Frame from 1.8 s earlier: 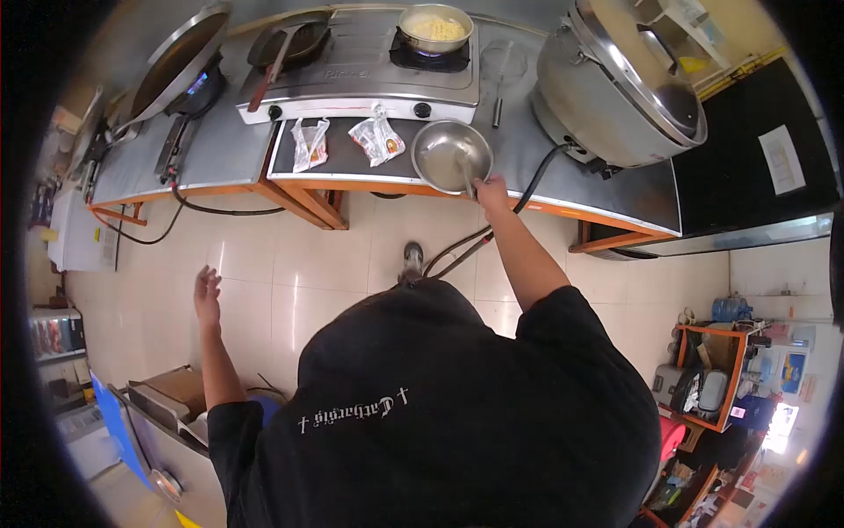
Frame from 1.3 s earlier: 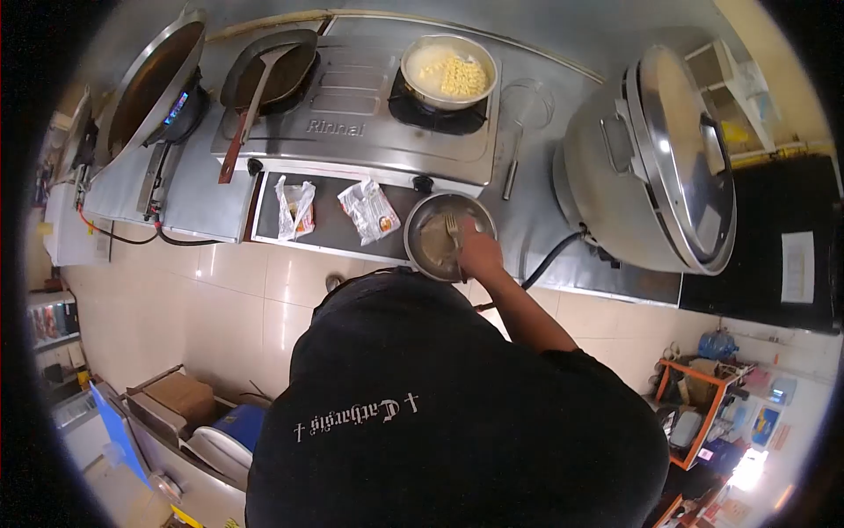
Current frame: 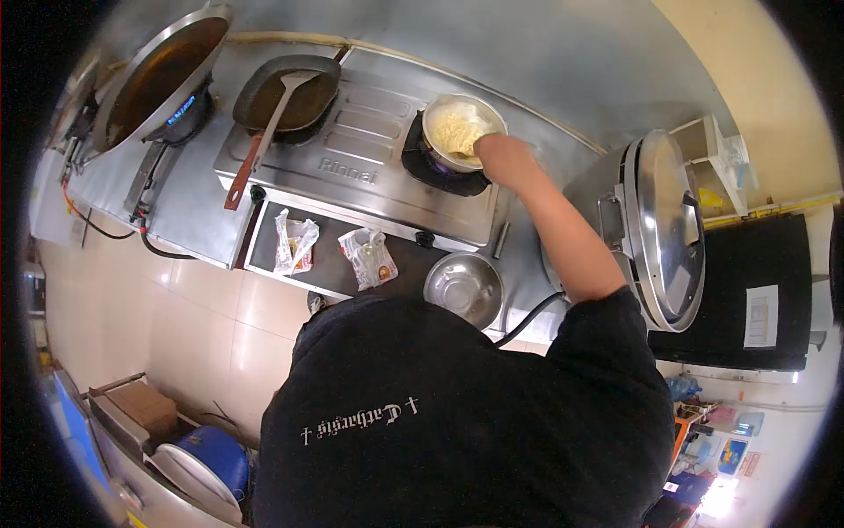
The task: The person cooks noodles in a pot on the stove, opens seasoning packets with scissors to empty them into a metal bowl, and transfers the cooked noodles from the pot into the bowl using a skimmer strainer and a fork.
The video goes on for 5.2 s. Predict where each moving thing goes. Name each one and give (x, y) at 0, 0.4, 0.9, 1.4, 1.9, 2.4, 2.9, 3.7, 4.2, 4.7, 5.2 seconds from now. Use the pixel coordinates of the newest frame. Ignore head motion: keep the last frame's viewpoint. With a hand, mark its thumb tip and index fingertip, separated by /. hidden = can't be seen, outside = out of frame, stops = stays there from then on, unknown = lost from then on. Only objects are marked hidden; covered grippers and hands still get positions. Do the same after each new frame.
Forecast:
metal fork: (471, 147) (504, 147) (479, 154) (502, 120) (480, 139) (476, 142) (507, 133) (505, 151) (488, 128) (516, 130) (493, 134)
yellow noodles: (456, 132) (472, 143) (464, 140) (474, 140) (459, 134) (459, 129) (464, 134) (462, 133) (454, 128) (476, 129) (462, 139)
left hand: (287, 381)/(284, 377) (269, 362)/(268, 358) (284, 380)/(280, 374) (271, 366)/(270, 362) (285, 380)/(284, 378) (278, 365)/(280, 366) (288, 379)/(284, 376) (285, 385)/(283, 381) (277, 369)/(275, 362) (285, 377)/(283, 374) (281, 372)/(280, 372)
right hand: (488, 155)/(488, 152) (514, 129)/(516, 129) (501, 154)/(500, 154) (513, 117)/(512, 118) (494, 137)/(494, 138) (486, 144)/(487, 144) (518, 118)/(521, 119) (522, 145)/(521, 144) (494, 128)/(493, 127) (529, 133)/(525, 128) (505, 129)/(504, 127)

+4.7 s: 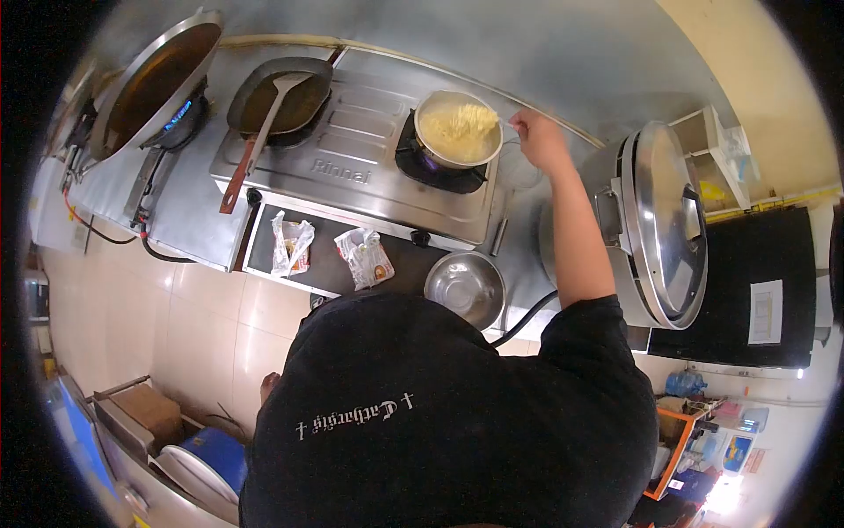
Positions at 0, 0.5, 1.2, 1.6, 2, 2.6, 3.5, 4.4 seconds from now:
metal fork: (505, 124) (483, 129) (499, 144) (478, 129) (508, 108) (466, 126) (496, 163) (482, 306)
yellow noodles: (466, 124) (453, 135) (456, 134) (447, 119) (468, 116) (446, 130) stops
left hand: (283, 377)/(281, 374) (279, 372)/(278, 372) (279, 372)/(276, 367) (274, 369)/(272, 367) (282, 376)/(279, 374) (275, 370)/(277, 373) (269, 357)/(268, 353) (286, 249)/(286, 237)
right hand: (520, 126)/(516, 122) (497, 123)/(495, 122) (514, 139)/(516, 137) (489, 125)/(492, 128) (520, 118)/(520, 118) (479, 128)/(479, 126) (520, 180)/(519, 177) (397, 290)/(395, 275)

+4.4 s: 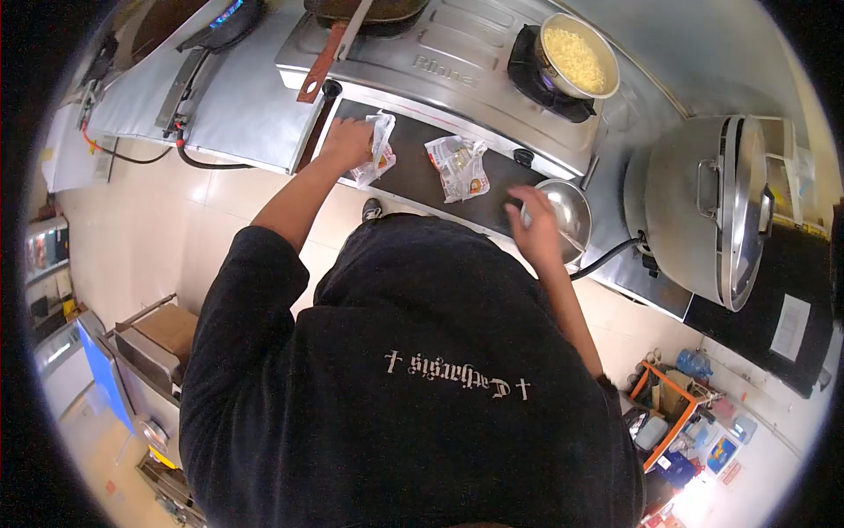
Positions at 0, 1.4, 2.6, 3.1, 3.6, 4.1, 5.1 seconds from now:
white noodle wrapper: (374, 148) (364, 141) (375, 154) (369, 137) (351, 143) (355, 133) (355, 133)
silver foil seasoning packet: hidden hidden (370, 153) (354, 138) (374, 124) (454, 166) (466, 183)
left hand: (366, 150)/(367, 137) (318, 123)/(308, 129) (335, 166)/(351, 154) (334, 162)/(347, 150) (325, 155)/(334, 136) (317, 129)/(321, 121) (418, 183)/(435, 178)
right hand: (512, 209)/(515, 193) (373, 143)/(374, 130) (386, 146)/(385, 140) (371, 131)/(376, 128) (389, 126)/(391, 126) (469, 149)/(465, 144) (462, 178)/(474, 166)

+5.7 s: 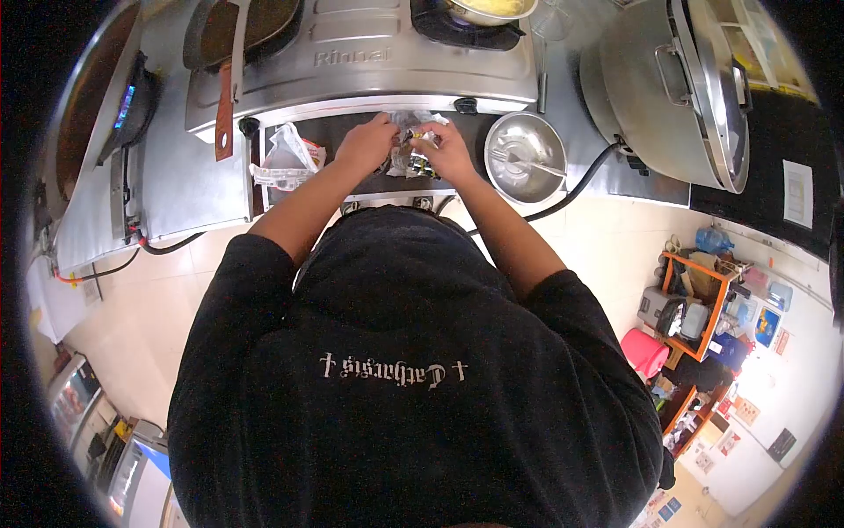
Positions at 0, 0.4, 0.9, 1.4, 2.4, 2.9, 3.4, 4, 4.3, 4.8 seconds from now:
white noodle wrapper: (410, 143) (418, 139) (420, 141) (427, 142) (325, 154) stops
silver foil seasoning packet: (421, 162) (428, 164) (433, 163) (456, 166) (418, 164) (412, 164) (447, 151) (463, 180) (375, 128) (316, 248)
silver foil seasoning packet: hidden hidden hidden (461, 132) (395, 127) (403, 118) (447, 104) (452, 136) (434, 138) (320, 236)
clear oil and sauce sachet: hidden hidden hidden (408, 141) (358, 118) (320, 122) (306, 124) (299, 156) (296, 178) hidden
left hand: (391, 143)/(394, 132) (397, 150)/(406, 138) (405, 138)/(402, 136) (416, 137)/(411, 133) (357, 133)/(353, 136) (315, 136)/(311, 140) (296, 135)/(292, 139) (339, 150)/(329, 119) (382, 131)/(390, 131) (333, 248)/(319, 232)
right hand: (413, 145)/(419, 133) (419, 148)/(423, 136) (430, 142)/(433, 132) (463, 135)/(460, 125) (411, 136)/(412, 119) (411, 125)/(413, 123) (459, 113)/(464, 117) (475, 134)/(478, 134) (443, 109)/(446, 99) (337, 232)/(333, 215)

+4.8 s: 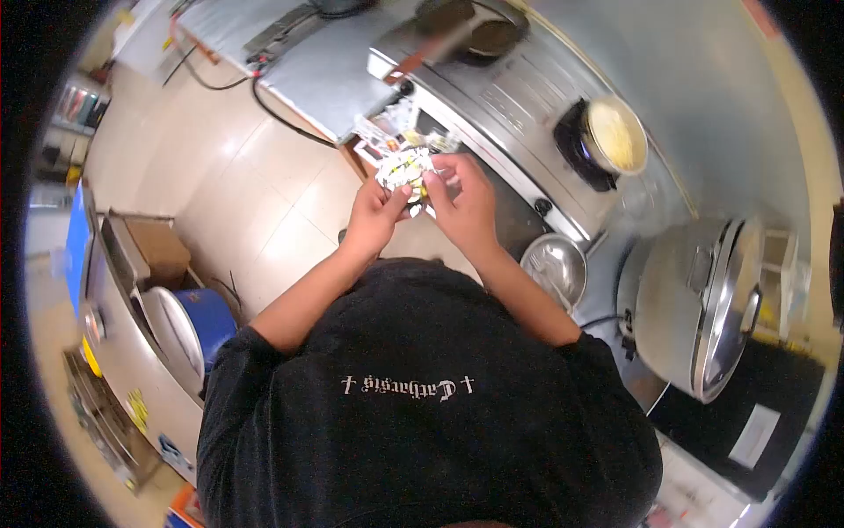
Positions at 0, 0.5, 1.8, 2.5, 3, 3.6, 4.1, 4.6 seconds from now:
silver foil seasoning packet: (401, 176) (242, 220) hidden (130, 48) (132, 54) (138, 39) (129, 47) (142, 31)
silver foil seasoning packet: (411, 172) (242, 220) hidden (130, 48) (132, 54) (138, 39) (129, 47) (142, 31)
left hand: (409, 187)/(407, 174) (182, 266)/(204, 247) (103, 151)/(114, 147) (127, 45)/(134, 44) (133, 51)/(135, 50) (138, 38)/(139, 37) (129, 46)/(131, 45) (144, 25)/(147, 24)
right hand: (428, 177)/(435, 166) (224, 209)/(228, 224) (124, 100)/(129, 104) (128, 43)/(133, 43) outside (175, 18)/(172, 25) (172, 19)/(171, 24) (148, 22)/(150, 24)

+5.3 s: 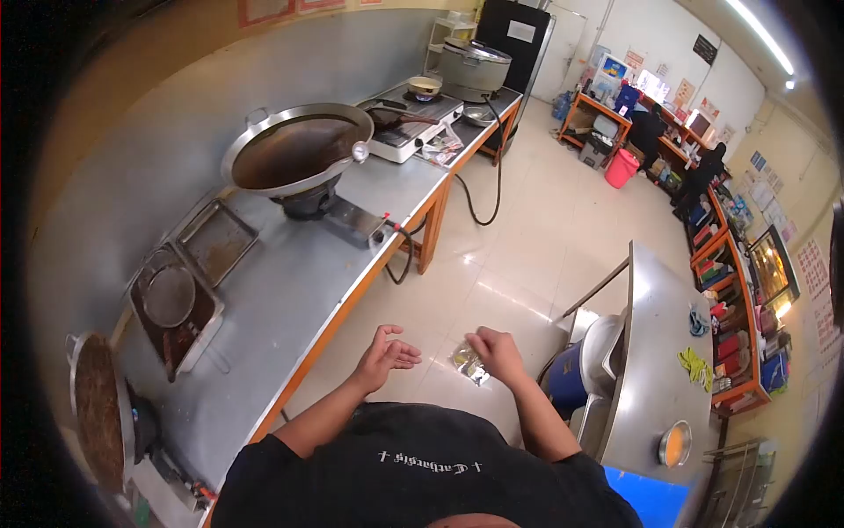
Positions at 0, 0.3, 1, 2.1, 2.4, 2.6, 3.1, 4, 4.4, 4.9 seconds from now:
silver foil seasoning packet: (470, 363) (497, 301) (603, 247) (656, 218) (655, 222) (643, 209) (645, 198) (562, 134) (513, 117) (501, 94)
silver foil seasoning packet: (470, 363) (497, 301) (603, 247) (656, 218) (655, 222) (643, 209) (645, 198) (562, 134) (513, 117) (501, 94)
scissors: (698, 368) (698, 368) (698, 368) (698, 368) (698, 368) (704, 366) (677, 291) (572, 134) (520, 112) (515, 108)
left hand: (398, 342)/(403, 335) (450, 280)/(454, 287) (601, 250)/(600, 253) (656, 220)/(656, 220) (654, 223)/(654, 222) (644, 212)/(642, 211) (648, 200)/(643, 197) (569, 139)/(565, 139) (522, 121)/(520, 123) (507, 96)/(505, 97)
right hand: (466, 340)/(473, 348) (502, 279)/(502, 292) (619, 241)/(611, 254) (664, 317)/(661, 321) (694, 346)/(695, 351) (700, 372)/(705, 374) (711, 357)/(716, 360) (567, 133)/(570, 129) (522, 111)/(519, 107) (523, 107)/(511, 104)

